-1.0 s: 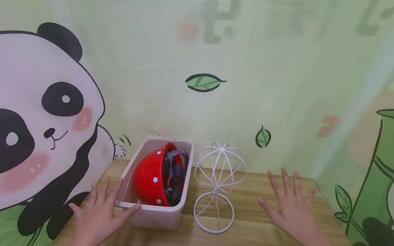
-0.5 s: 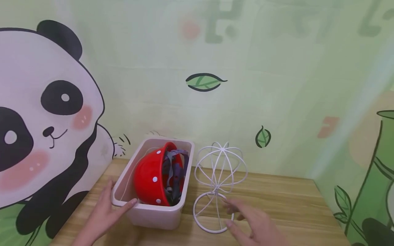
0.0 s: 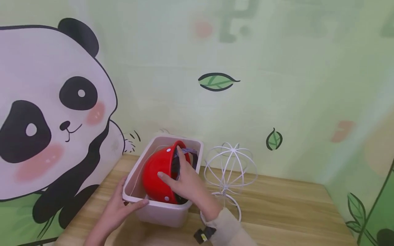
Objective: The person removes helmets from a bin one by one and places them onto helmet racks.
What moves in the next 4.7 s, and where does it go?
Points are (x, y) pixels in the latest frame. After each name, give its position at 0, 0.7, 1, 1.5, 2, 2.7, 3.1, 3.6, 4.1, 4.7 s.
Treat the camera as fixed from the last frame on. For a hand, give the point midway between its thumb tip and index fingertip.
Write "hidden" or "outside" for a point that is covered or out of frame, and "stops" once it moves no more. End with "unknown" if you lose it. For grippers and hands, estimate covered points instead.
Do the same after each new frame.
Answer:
red safety helmet: (166, 174) (165, 174) (161, 157) (217, 144) (236, 168) (231, 177) stops
right hand: (168, 158) (168, 153) (181, 140) (260, 137) (271, 161) (262, 168) (262, 170) (263, 171) stops

